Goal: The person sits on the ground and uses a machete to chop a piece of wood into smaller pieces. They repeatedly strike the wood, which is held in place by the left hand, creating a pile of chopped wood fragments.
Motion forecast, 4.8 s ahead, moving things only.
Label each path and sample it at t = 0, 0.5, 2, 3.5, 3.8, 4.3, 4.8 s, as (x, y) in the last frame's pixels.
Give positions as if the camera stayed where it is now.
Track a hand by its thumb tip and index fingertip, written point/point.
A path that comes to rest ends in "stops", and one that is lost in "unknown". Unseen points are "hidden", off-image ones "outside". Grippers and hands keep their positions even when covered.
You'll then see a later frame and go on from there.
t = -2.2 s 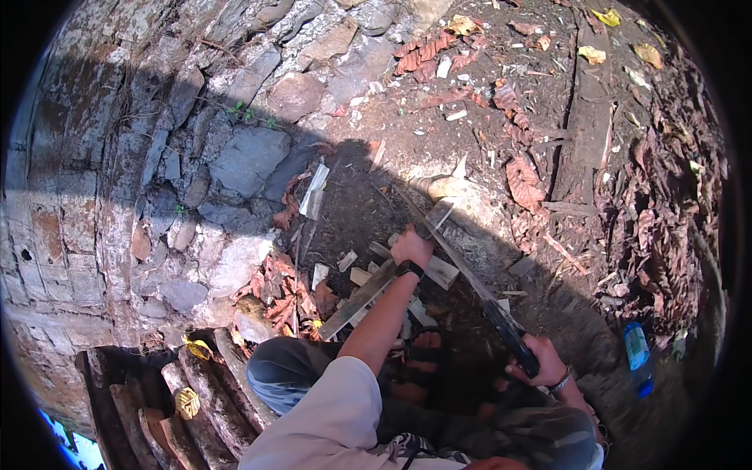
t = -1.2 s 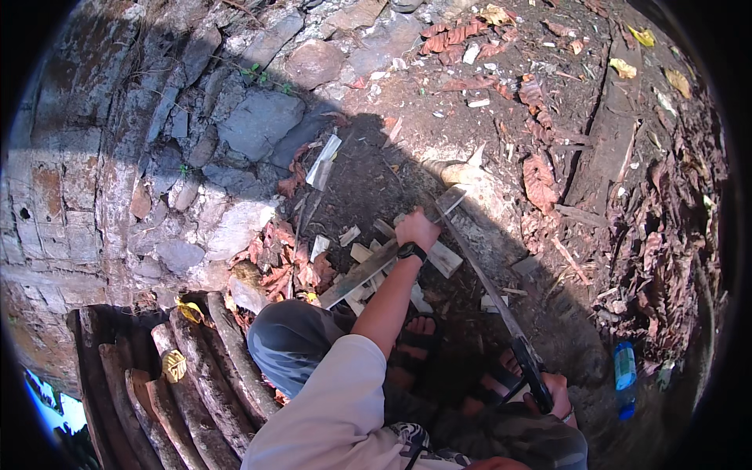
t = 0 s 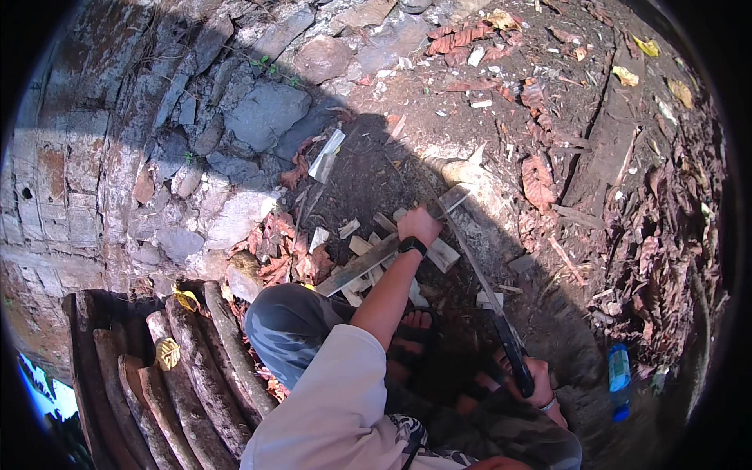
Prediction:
hand saw with black handle: (486, 289) (457, 243) (484, 281) (466, 248) (482, 276) (468, 255) (477, 286)
left hand: (437, 222)/(424, 213) (429, 216)/(415, 207) stops
right hand: (505, 379)/(514, 373) (483, 333)/(496, 328) (510, 375)/(514, 363) (495, 332)/(508, 325) (505, 369)/(514, 363) (497, 349)/(507, 341) (499, 375)/(508, 369)

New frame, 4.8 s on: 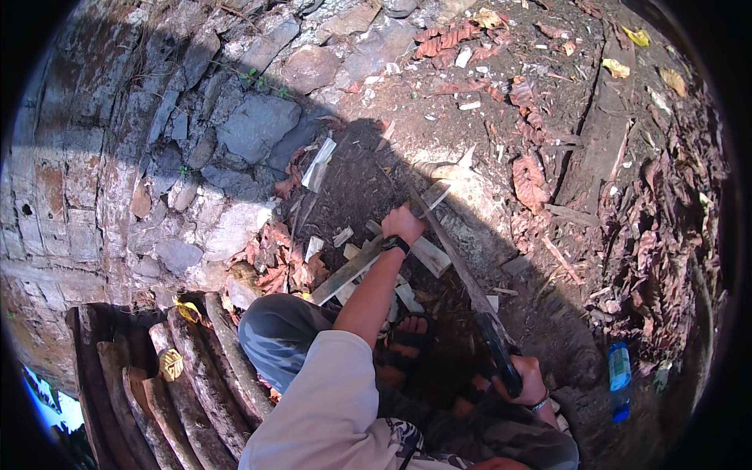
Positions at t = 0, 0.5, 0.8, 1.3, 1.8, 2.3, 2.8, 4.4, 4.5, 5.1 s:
hand saw with black handle: (471, 289) (457, 255) (480, 294) (462, 270) (452, 250) (447, 239) (457, 253) (484, 291) (483, 289) (482, 284)
right hand: (495, 378)/(505, 372) (487, 342)/(498, 338) (500, 381)/(508, 374) (488, 363)/(497, 356) (480, 341)/(488, 333) (466, 321)/(477, 315) (482, 345)/(495, 338) (508, 384)/(514, 377) (507, 382)/(513, 374) (506, 378)/(515, 371)

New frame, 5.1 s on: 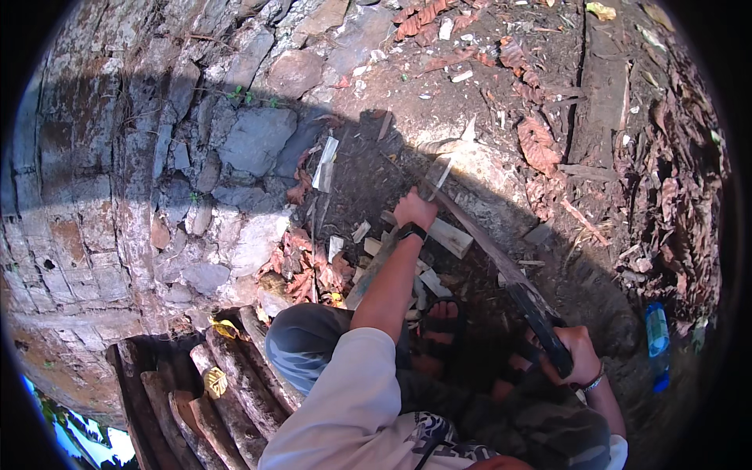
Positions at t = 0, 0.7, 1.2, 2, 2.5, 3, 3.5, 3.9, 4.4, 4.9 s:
hand saw with black handle: (502, 261) (497, 265) (485, 243) (466, 239) (501, 261) (498, 265) (475, 235) (470, 230) (498, 268) (493, 258)
right hand: (538, 356)/(547, 348) (526, 356)/(535, 349) (528, 336)/(542, 329) (512, 334)/(528, 325) (541, 355)/(545, 346) (531, 367)/(541, 359) (504, 330)/(515, 321) (502, 316)/(510, 305) (536, 365)/(544, 356) (526, 356)/(536, 346)

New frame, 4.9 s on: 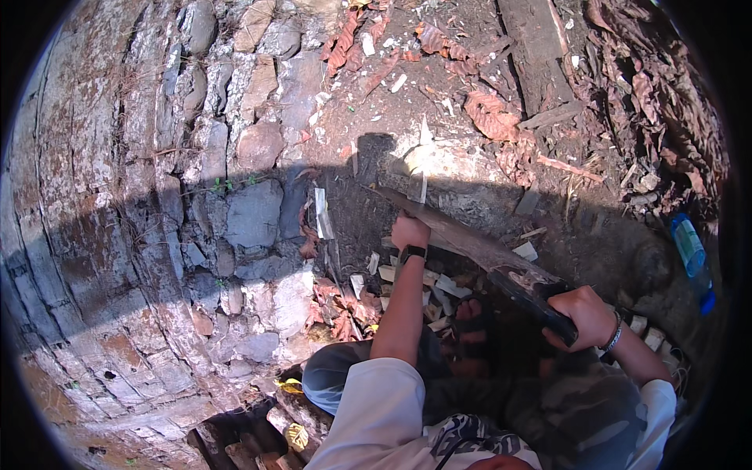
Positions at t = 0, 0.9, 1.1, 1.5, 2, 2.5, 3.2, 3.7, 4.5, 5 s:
hand saw with black handle: (479, 249) (480, 241) (425, 222) (487, 250) (489, 252) (435, 218) (450, 226) (505, 260) (599, 226) (587, 195)
right hand: (546, 333)/(554, 320) (544, 312)/(548, 301) (484, 287)/(492, 273) (554, 334)/(563, 323) (555, 333)/(563, 324) (496, 285)/(502, 272) (521, 298)/(528, 286) (587, 351)/(596, 339) (609, 319)/(615, 311) (587, 315)/(592, 300)

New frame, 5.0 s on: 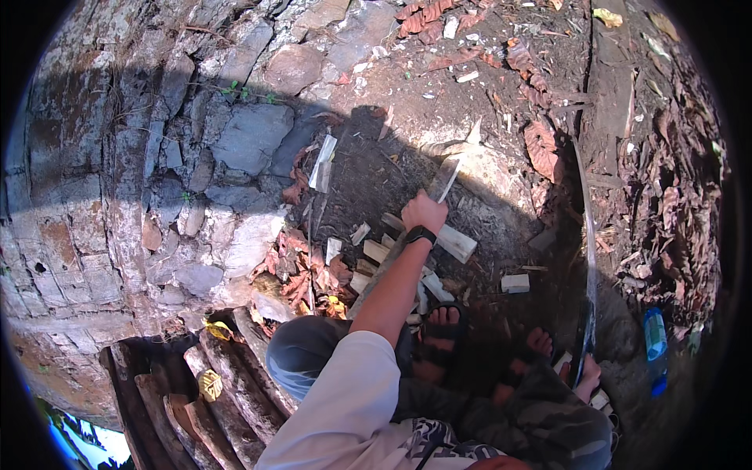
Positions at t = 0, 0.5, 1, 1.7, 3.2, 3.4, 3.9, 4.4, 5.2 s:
hand saw with black handle: (590, 258) (581, 244) (581, 246) (581, 246) (581, 246) (581, 246) (589, 251) (593, 248) (505, 211)
long thin wooden slat: (405, 239) (398, 227) (395, 213) (433, 216) (428, 231) (429, 230) (428, 229) (430, 236) (429, 243)
left hand: (442, 204)/(426, 201) (427, 191)/(419, 192) (435, 187)/(431, 185) (462, 195)/(468, 196) (455, 213)/(437, 205) (455, 214)/(437, 205) (454, 211)/(436, 200) (457, 209)/(439, 201) (459, 208)/(443, 200)
right hand: (552, 360)/(561, 348) (561, 364)/(571, 345) (530, 337)/(537, 307) (401, 257)/(407, 247) (509, 318)/(512, 296) (506, 315)/(507, 293) (557, 367)/(570, 354) (562, 361)/(575, 343) (543, 319)/(551, 315)

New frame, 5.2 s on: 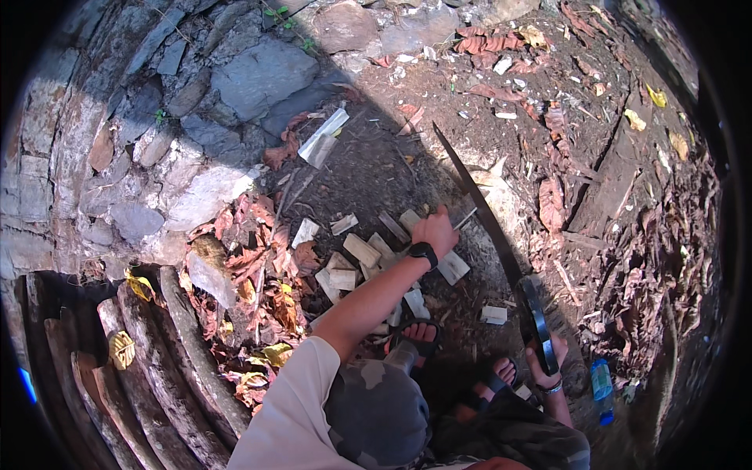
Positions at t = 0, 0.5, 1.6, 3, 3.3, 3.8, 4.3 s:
hand saw with black handle: (503, 247) (499, 274) (504, 286) (522, 296) (525, 300) (513, 288) (508, 302)
right hand: (527, 351)/(535, 349) (528, 352)/(539, 351) (539, 369)/(546, 369) (549, 387)/(559, 385) (544, 387)/(553, 387) (530, 379)/(543, 380) (520, 388)/(530, 385)

